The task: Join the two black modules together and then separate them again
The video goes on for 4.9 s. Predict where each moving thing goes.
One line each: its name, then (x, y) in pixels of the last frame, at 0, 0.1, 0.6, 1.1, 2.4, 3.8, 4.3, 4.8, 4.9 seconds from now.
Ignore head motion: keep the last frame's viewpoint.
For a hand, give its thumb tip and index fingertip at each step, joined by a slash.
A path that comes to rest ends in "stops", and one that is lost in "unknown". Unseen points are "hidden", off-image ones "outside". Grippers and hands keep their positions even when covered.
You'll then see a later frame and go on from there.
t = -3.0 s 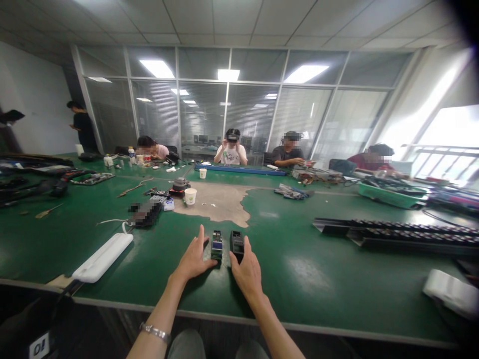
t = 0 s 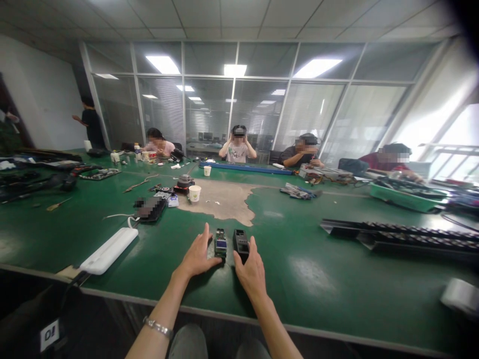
black plastic module housing: (241, 244) (240, 245) (223, 234) (219, 241) (241, 245) (220, 240) (242, 238) (243, 244) (243, 244)
left hand: (220, 261)/(207, 224) (220, 262)/(207, 224) (220, 262)/(209, 226) (214, 257)/(215, 234) (222, 262)/(221, 242) (210, 258)/(212, 236) (220, 264)/(216, 240) (220, 259)/(216, 240) (220, 258)/(217, 241)
right hand: (237, 252)/(253, 238) (238, 252)/(252, 238) (220, 239)/(236, 224) (215, 250)/(231, 233) (237, 252)/(252, 237) (215, 248)/(231, 232) (238, 243)/(254, 229) (241, 250)/(255, 236) (240, 252)/(255, 237)

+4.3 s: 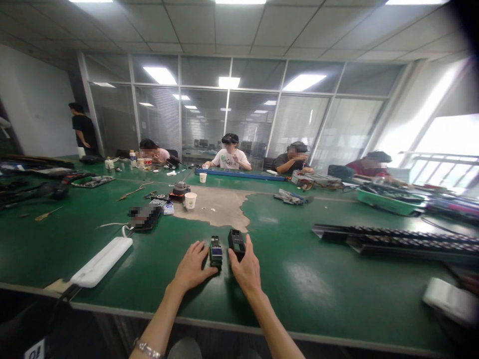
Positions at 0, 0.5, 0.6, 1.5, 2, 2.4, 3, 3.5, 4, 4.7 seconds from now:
black plastic module housing: (237, 244) (239, 250) (238, 251) (219, 239) (214, 246) (214, 246) (235, 245) (239, 251) (237, 251) (214, 241)
left hand: (216, 271)/(212, 247) (216, 266)/(212, 247) (216, 266)/(212, 248) (214, 269)/(204, 238) (207, 260)/(200, 235) (206, 257)/(204, 236) (216, 270)/(209, 245) (216, 266)/(209, 246) (215, 269)/(209, 246) (209, 263)/(202, 237)
right hand: (233, 249)/(248, 235) (236, 257)/(250, 242) (235, 259)/(249, 243) (216, 245)/(229, 228) (211, 256)/(224, 238) (210, 254)/(223, 237) (232, 250)/(247, 235) (235, 260)/(249, 244) (235, 259)/(245, 244) (212, 249)/(226, 232)

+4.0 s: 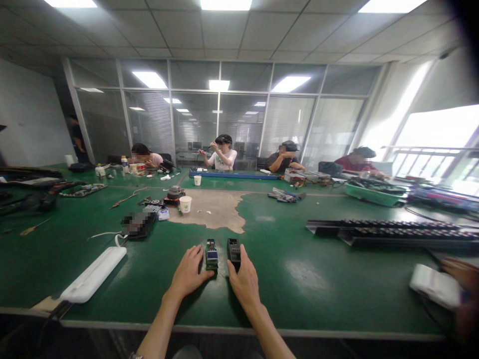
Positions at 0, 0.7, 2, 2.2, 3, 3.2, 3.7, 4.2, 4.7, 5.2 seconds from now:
black plastic module housing: (234, 253) (210, 245) (237, 251) (237, 254) (233, 249) (219, 241) (209, 251) (210, 253) (228, 244) (236, 254)
left hand: (213, 273)/(206, 249) (206, 267)/(198, 241) (213, 273)/(204, 247) (214, 273)/(205, 250) (213, 275)/(204, 248) (212, 275)/(201, 244) (202, 265)/(194, 238) (202, 267)/(203, 241) (213, 278)/(207, 250) (215, 275)/(207, 251)
right hand: (232, 261)/(241, 245) (208, 253)/(221, 235) (235, 258)/(246, 241) (234, 261)/(245, 243) (230, 255)/(242, 239) (217, 249)/(228, 231) (205, 260)/(219, 240) (206, 263)/(217, 246) (225, 251)/(236, 236) (233, 261)/(243, 247)

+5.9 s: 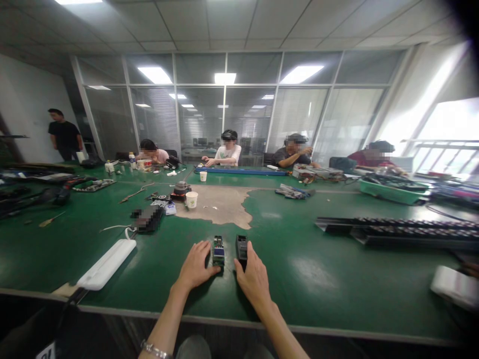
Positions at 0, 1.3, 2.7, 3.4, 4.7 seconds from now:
black plastic module housing: (242, 250) (218, 248) (244, 250) (229, 241) (219, 247)
left hand: (220, 270)/(213, 244) (209, 261)/(208, 238) (220, 269)/(213, 244) (220, 273)/(208, 237) (212, 260)/(205, 233)
right hand: (239, 260)/(250, 242) (212, 257)/(225, 238) (238, 259)/(253, 241) (226, 248)/(238, 232) (215, 257)/(227, 240)

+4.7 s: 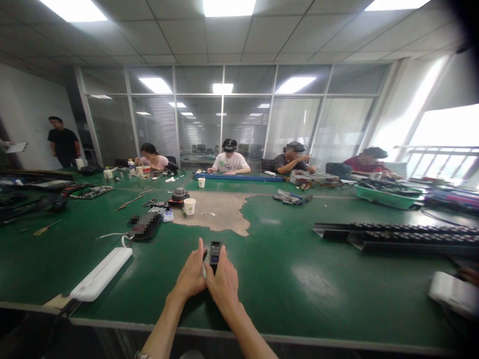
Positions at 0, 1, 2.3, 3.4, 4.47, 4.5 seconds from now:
black plastic module housing: (216, 254) (238, 258) (215, 249) (214, 254) (240, 259) (240, 259)
left hand: (208, 268)/(201, 240) (219, 278)/(215, 255) (211, 273)/(200, 241) (207, 266)/(201, 241) (217, 277)/(212, 255) (217, 277)/(212, 255)
right hand: (211, 265)/(223, 246) (233, 267)/(247, 250) (211, 257)/(225, 237) (211, 263)/(226, 246) (235, 268)/(248, 256) (235, 268)/(249, 256)

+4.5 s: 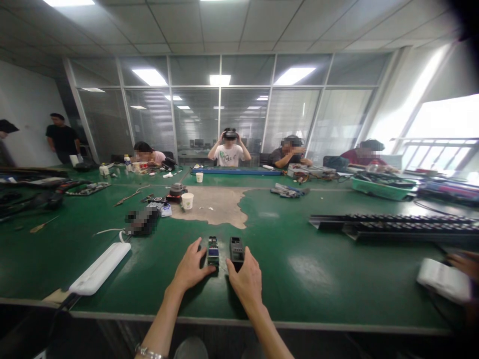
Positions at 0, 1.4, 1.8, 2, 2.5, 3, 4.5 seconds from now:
black plastic module housing: (237, 251) (211, 241) (212, 246) (211, 244) (210, 248) (211, 244) (225, 238)
left hand: (215, 269)/(210, 248) (207, 261)/(197, 235) (204, 259)/(196, 234) (206, 259)/(195, 234) (206, 262)/(197, 234) (210, 266)/(197, 233) (212, 268)/(212, 249)
right hand: (232, 260)/(247, 248) (207, 248)/(214, 245) (207, 257)/(216, 249) (208, 250)/(215, 248) (207, 256)/(217, 249) (208, 250)/(216, 246) (224, 245)/(229, 239)

